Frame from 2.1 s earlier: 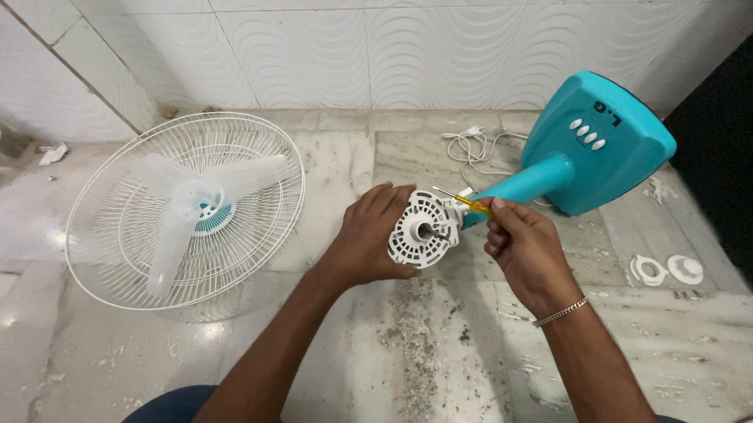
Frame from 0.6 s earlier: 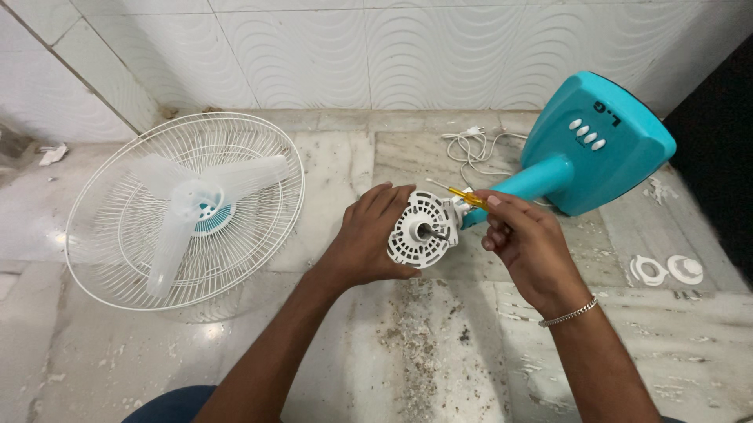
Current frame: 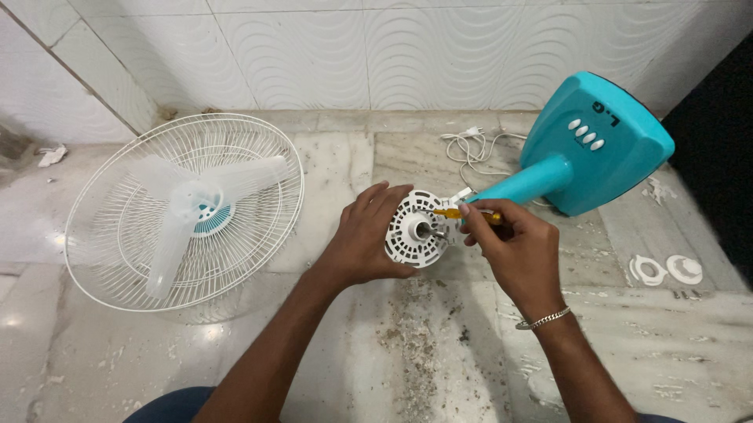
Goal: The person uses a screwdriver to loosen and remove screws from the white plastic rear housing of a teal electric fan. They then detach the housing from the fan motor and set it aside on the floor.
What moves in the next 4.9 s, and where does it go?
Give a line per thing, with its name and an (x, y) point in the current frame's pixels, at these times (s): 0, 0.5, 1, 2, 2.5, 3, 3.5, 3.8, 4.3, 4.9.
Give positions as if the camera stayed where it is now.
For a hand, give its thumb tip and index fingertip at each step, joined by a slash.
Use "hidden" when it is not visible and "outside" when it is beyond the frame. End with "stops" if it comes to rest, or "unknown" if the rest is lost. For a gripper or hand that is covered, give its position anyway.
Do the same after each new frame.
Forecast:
yellow-handled screwdriver: (456, 214) (456, 215) (452, 224) (450, 223) (453, 221) (450, 217) (444, 221) (438, 218) (453, 215) (450, 217)
left hand: (414, 278)/(409, 190) (412, 278)/(409, 190) (414, 278)/(408, 188) (412, 277)/(407, 188) (412, 277)/(408, 188) (411, 276)/(408, 189) (408, 275)/(407, 190) (410, 273)/(409, 189) (408, 296)/(406, 184) (407, 299)/(404, 184)
right hand: (465, 212)/(467, 209) (466, 215)/(466, 209) (456, 235)/(462, 214) (458, 235)/(461, 218) (463, 228)/(463, 217) (454, 225)/(460, 215) (452, 229)/(446, 218) (464, 238)/(441, 220) (460, 221)/(463, 210) (455, 220)/(459, 210)

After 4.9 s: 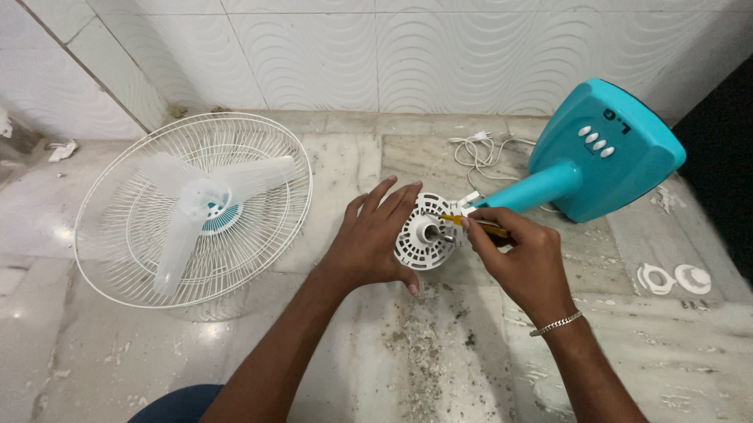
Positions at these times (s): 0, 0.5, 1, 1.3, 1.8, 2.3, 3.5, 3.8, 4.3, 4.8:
yellow-handled screwdriver: (462, 221) (463, 222) (451, 220) (455, 223) (479, 209) (469, 218) (460, 222) (459, 224) (473, 213) (467, 220)
left hand: (416, 303)/(417, 187) (423, 283)/(417, 183) (424, 275)/(421, 194) (424, 278)/(419, 194) (424, 283)/(419, 195) (426, 289)/(418, 193) (429, 281)/(420, 192) (430, 281)/(421, 192) (426, 285)/(418, 193) (425, 285)/(419, 192)
right hand: (468, 224)/(472, 215) (467, 228)/(470, 213) (470, 234)/(455, 221) (477, 244)/(459, 230) (490, 214)/(496, 203) (477, 217)/(478, 215) (467, 235)/(472, 218) (483, 238)/(466, 229) (483, 219)/(489, 206) (476, 220)/(478, 215)

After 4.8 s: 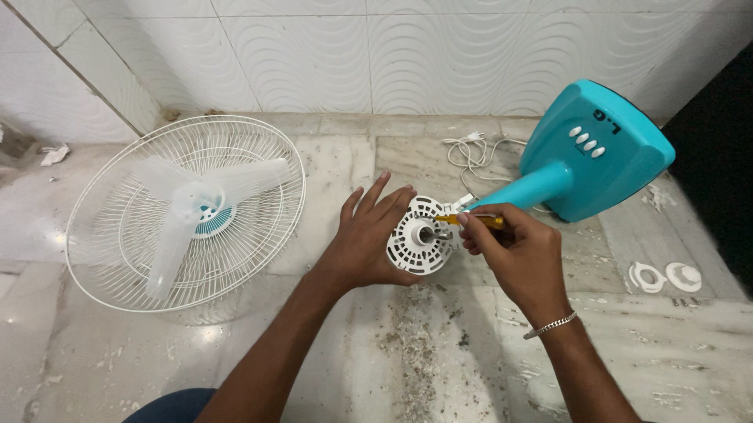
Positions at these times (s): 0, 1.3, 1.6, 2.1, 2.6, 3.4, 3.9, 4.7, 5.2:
yellow-handled screwdriver: (458, 220) (443, 220) (439, 223) (461, 216) (457, 222) stops
right hand: (467, 220)/(468, 215) (458, 230)/(452, 220) (465, 238)/(445, 225) (486, 227)/(473, 207) (463, 224)/(466, 217) (468, 228)/(469, 215) (458, 224)/(464, 214) (469, 227)/(463, 213) (468, 228)/(466, 209)

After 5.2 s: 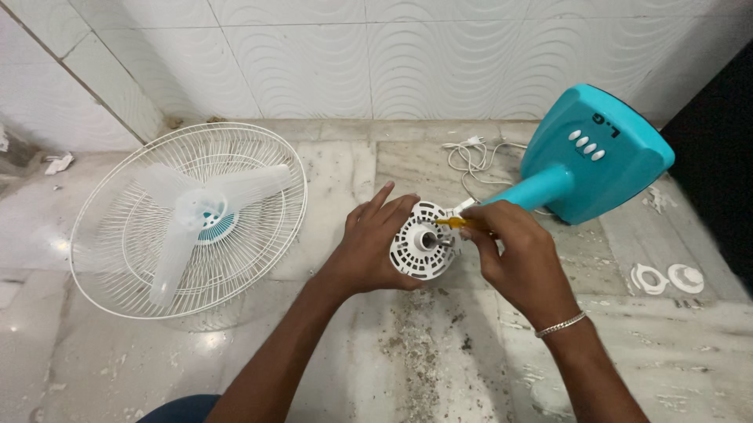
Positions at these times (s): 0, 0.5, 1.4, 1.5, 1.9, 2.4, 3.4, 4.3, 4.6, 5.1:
yellow-handled screwdriver: (456, 222) (472, 218) (464, 223) (464, 223) (462, 227) (455, 225) (459, 223) (452, 225) (454, 226) (446, 225)
right hand: (470, 232)/(468, 214) (477, 215)/(481, 216) (466, 223)/(471, 219) (467, 225)/(471, 219) (463, 233)/(468, 222) (470, 235)/(467, 223) (463, 231)/(469, 213) (461, 225)/(470, 222) (476, 241)/(464, 223) (474, 242)/(452, 223)

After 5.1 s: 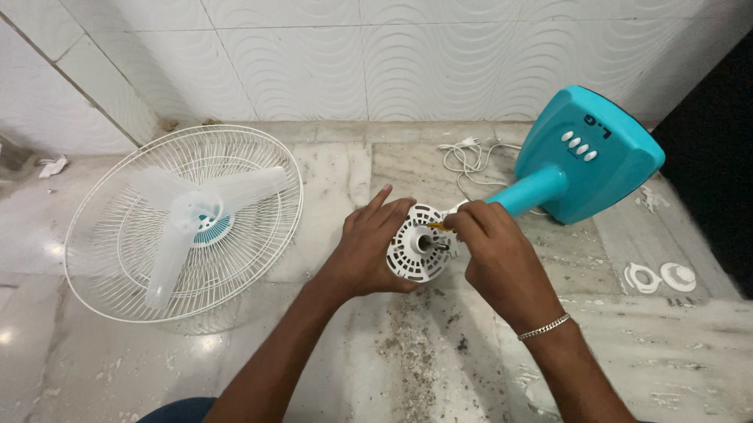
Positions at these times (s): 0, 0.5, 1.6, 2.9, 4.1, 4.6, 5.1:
yellow-handled screwdriver: (442, 226) (460, 218) (456, 222) (441, 225) (461, 221) stops
right hand: (470, 242)/(448, 223) (471, 223)/(476, 207) (470, 231)/(469, 214) (467, 245)/(448, 232) (467, 226)/(469, 217) (464, 222)/(464, 223) (471, 214)/(467, 224)

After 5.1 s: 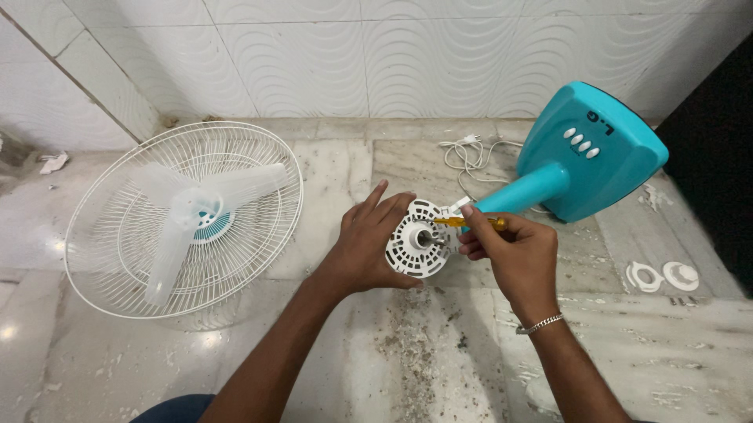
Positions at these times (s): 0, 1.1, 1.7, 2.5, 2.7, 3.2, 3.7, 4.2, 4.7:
yellow-handled screwdriver: (459, 222) (458, 222) (450, 228) (461, 217) (459, 221) (455, 223) (437, 225) (460, 214) (456, 226)
right hand: (470, 211)/(466, 221) (471, 211)/(467, 221) (449, 233)/(458, 220) (468, 217)/(471, 215) (465, 219)/(468, 220) (456, 226)/(461, 220) (464, 244)/(439, 227) (465, 222)/(471, 211) (456, 222)/(461, 223)

